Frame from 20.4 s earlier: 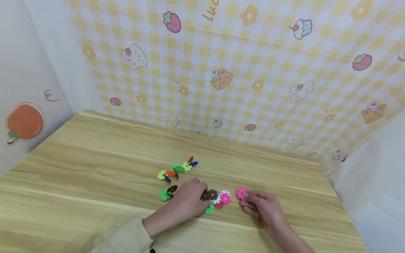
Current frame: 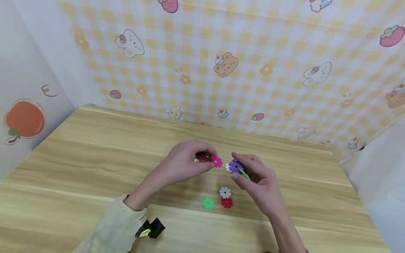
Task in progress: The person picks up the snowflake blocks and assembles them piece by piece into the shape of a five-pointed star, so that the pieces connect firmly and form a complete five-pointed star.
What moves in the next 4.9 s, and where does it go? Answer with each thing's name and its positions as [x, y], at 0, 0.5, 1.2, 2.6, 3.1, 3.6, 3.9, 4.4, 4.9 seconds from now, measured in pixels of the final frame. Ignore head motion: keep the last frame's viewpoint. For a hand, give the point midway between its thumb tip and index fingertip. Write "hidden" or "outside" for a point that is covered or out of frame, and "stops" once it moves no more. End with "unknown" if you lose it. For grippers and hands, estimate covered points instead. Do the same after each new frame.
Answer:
green, purple and brown snowflake block assembly: [239, 169] [236, 169] [234, 170] [232, 172] [235, 169] [227, 172] [220, 171] [208, 160] [210, 162]
pink snowflake block: [201, 160] [202, 160] [204, 163] [206, 168] [202, 176] [199, 184] [197, 189] [196, 187] [205, 191]
brown snowflake block: hidden hidden hidden hidden hidden hidden hidden [186, 184] [196, 191]
brown snowflake block: [208, 157] [209, 160] [210, 162] [212, 165] hidden hidden hidden [195, 179] [201, 183]
pink snowflake block: [216, 162] [217, 163] [218, 164] [220, 167] [222, 176] [217, 190] [209, 183] [203, 177] [210, 178]
left hand: [213, 165] [213, 166] [215, 167] [218, 171] [220, 184] [223, 185] [214, 179] [204, 169] [205, 164]
right hand: [232, 165] [230, 170] [227, 171] [225, 174] [230, 169] [224, 171] [229, 170] [233, 171] [229, 170]

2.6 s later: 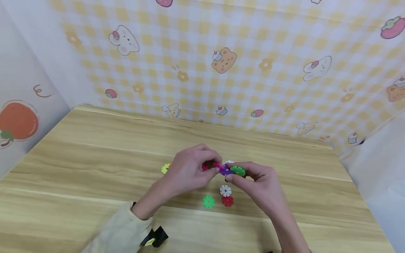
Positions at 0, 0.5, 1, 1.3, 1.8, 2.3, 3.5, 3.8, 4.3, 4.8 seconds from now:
green, purple and brown snowflake block assembly: [232, 171] [236, 169] [229, 173] [222, 171] [209, 160] [212, 161] [210, 162] [213, 164] [213, 165] [209, 163]
pink snowflake block: [205, 167] [202, 175] [198, 184] [196, 189] [196, 187] [205, 191] [216, 186] [222, 189] [221, 195] [215, 197]
brown snowflake block: hidden hidden hidden hidden [185, 184] [195, 191] [209, 182] [213, 186] [212, 194] [204, 198]
brown snowflake block: [212, 164] hidden hidden hidden [194, 179] [200, 182] hidden hidden hidden hidden
pink snowflake block: [220, 167] [222, 175] [217, 190] [209, 183] [203, 177] [210, 177] [215, 178] [219, 180] [219, 182] [214, 181]
white snowflake block: [229, 162] [229, 162] [229, 162] [229, 162] [229, 162] [233, 167] [239, 170] [235, 172] [233, 172] [230, 171]
left hand: [218, 170] [220, 184] [224, 185] [214, 179] [204, 169] [205, 164] [214, 166] [218, 168] [218, 173] [214, 171]
right hand: [225, 174] [230, 168] [224, 171] [229, 169] [233, 169] [229, 169] [232, 174] [229, 176] [226, 177] [222, 177]

